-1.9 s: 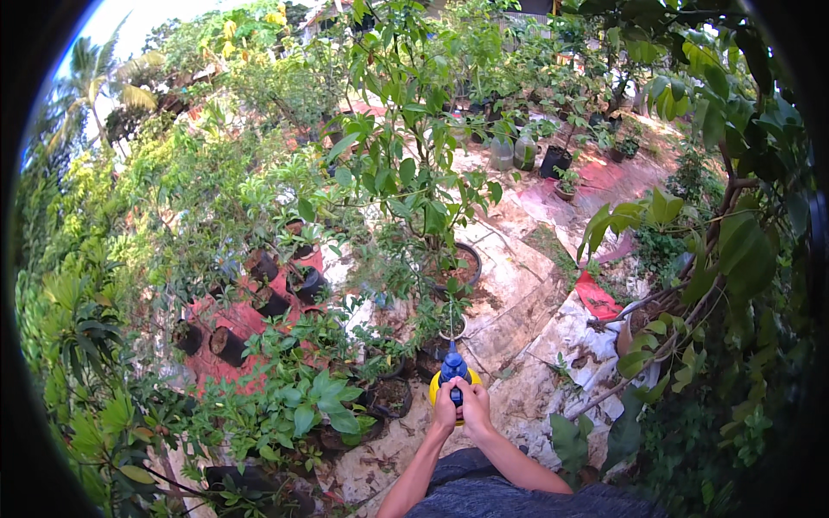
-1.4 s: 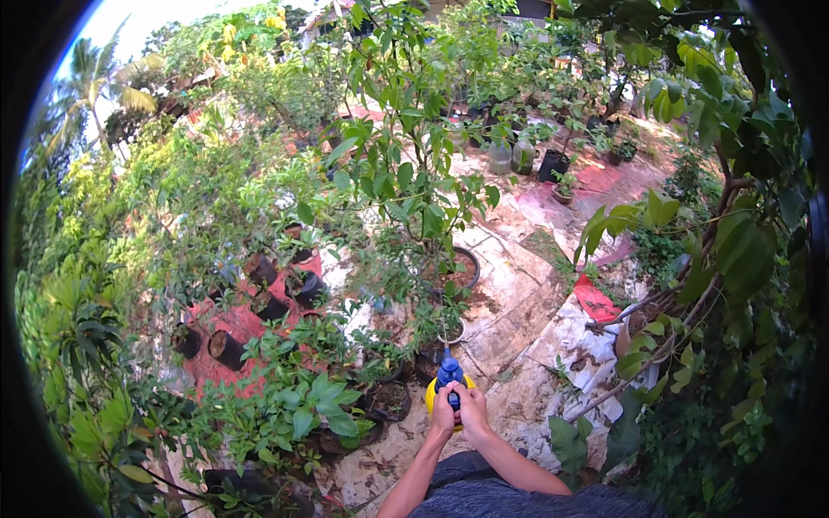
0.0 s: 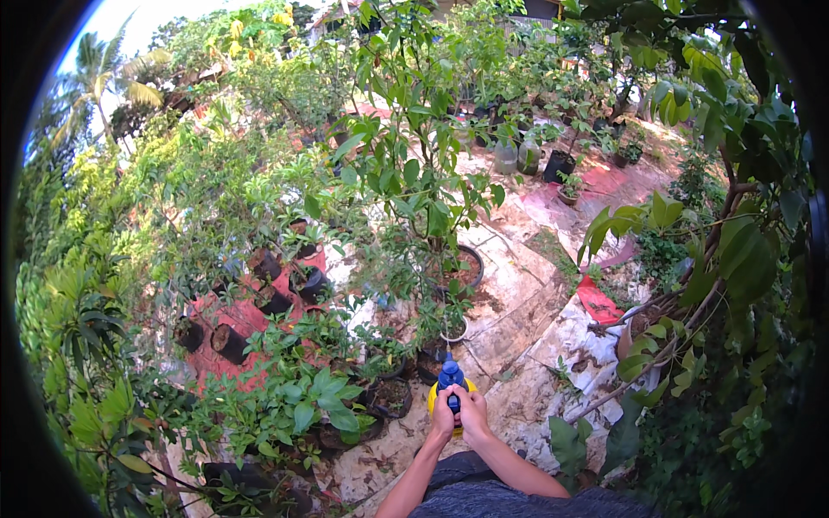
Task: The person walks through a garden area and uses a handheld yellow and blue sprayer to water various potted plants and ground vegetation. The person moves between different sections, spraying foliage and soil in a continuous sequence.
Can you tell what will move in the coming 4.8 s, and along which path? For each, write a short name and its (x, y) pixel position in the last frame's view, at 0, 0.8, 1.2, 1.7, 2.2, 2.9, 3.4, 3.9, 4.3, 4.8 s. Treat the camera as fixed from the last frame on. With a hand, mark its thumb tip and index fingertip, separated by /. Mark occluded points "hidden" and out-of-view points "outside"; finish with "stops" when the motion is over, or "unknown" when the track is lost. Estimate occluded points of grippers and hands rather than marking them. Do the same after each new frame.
yellow and blue hand sprayer: (452, 390) (450, 398) (445, 399) (440, 399) (439, 400) (440, 403) (440, 407) (439, 413) (438, 424) (424, 446)
left hand: (447, 387)/(458, 395) (444, 392)/(457, 403) (440, 393)/(454, 402) (434, 395)/(446, 403) (436, 396)/(447, 403) (434, 395)/(448, 407) (436, 398)/(448, 410) (432, 402)/(447, 411) (430, 414)/(448, 419) (417, 437)/(435, 439)
right hand: (458, 385)/(462, 400) (457, 391)/(460, 407) (452, 392)/(457, 408) (446, 393)/(452, 408) (445, 392)/(450, 407) (446, 393)/(449, 410) (447, 396)/(450, 412) (445, 402)/(449, 419) (443, 414)/(450, 429) (427, 438)/(438, 447)

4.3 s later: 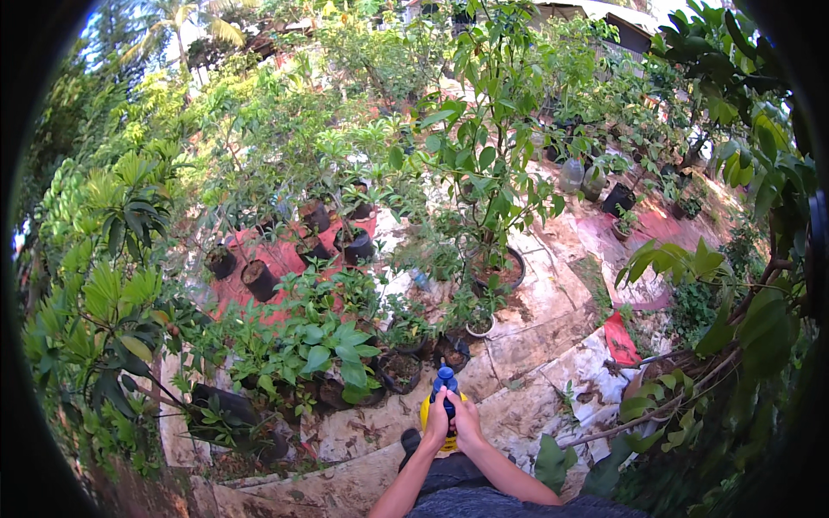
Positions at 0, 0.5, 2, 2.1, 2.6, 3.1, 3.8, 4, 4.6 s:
yellow and blue hand sprayer: (444, 400) (424, 418) (387, 449) (382, 454) (365, 469) (345, 483) (329, 484) (324, 483) (305, 487)
left hand: (440, 388)/(455, 399) (421, 407)/(436, 414) (382, 438)/(398, 444) (377, 441)/(393, 447) (358, 458)/(374, 462) (336, 473)/(352, 473) (322, 480)/(333, 474) (318, 479)/(328, 472) (302, 487)/(315, 482)
right hand: (453, 391)/(454, 408) (430, 410)/(437, 423) (385, 443)/(396, 453) (380, 447)/(391, 457) (359, 463)/(371, 470) (342, 477)/(354, 483) (326, 481)/(339, 484) (322, 479)/(335, 482) (303, 486)/(312, 487)

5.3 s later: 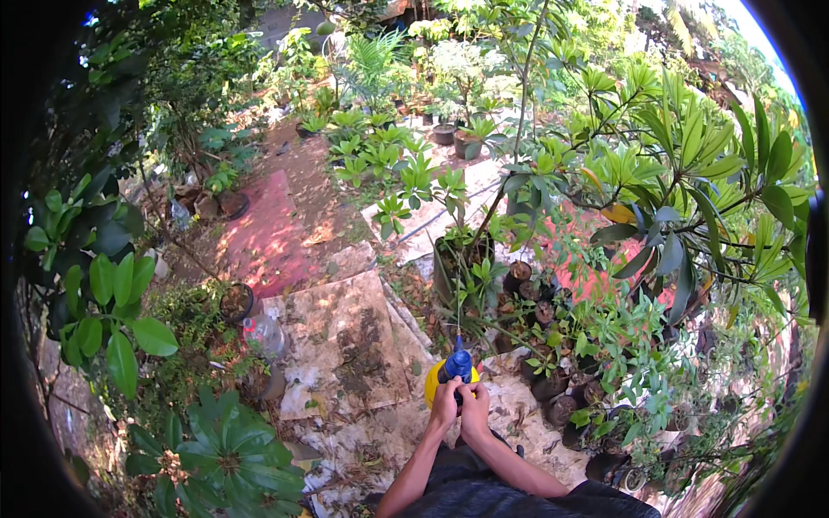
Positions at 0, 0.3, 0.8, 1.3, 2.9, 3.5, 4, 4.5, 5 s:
yellow and blue hand sprayer: (455, 379) (450, 358) (413, 289) (366, 264) (285, 153) (266, 143) (250, 147) (236, 141) (222, 145)
left hand: (454, 377)/(466, 388) (448, 358)/(460, 369) (411, 282)/(424, 295) (363, 262)/(377, 269) (285, 152)/(291, 155) (265, 142)/(271, 144) (249, 146)/(255, 147) (234, 142)/(240, 141) (220, 146)/(228, 145)
right hand: (462, 383)/(464, 390) (454, 362)/(458, 369) (419, 287)/(421, 299) (369, 260)/(373, 268) (290, 149)/(290, 153) (270, 141)/(271, 142) (253, 144)/(254, 147) (238, 139)/(240, 141) (221, 143)/(221, 144)

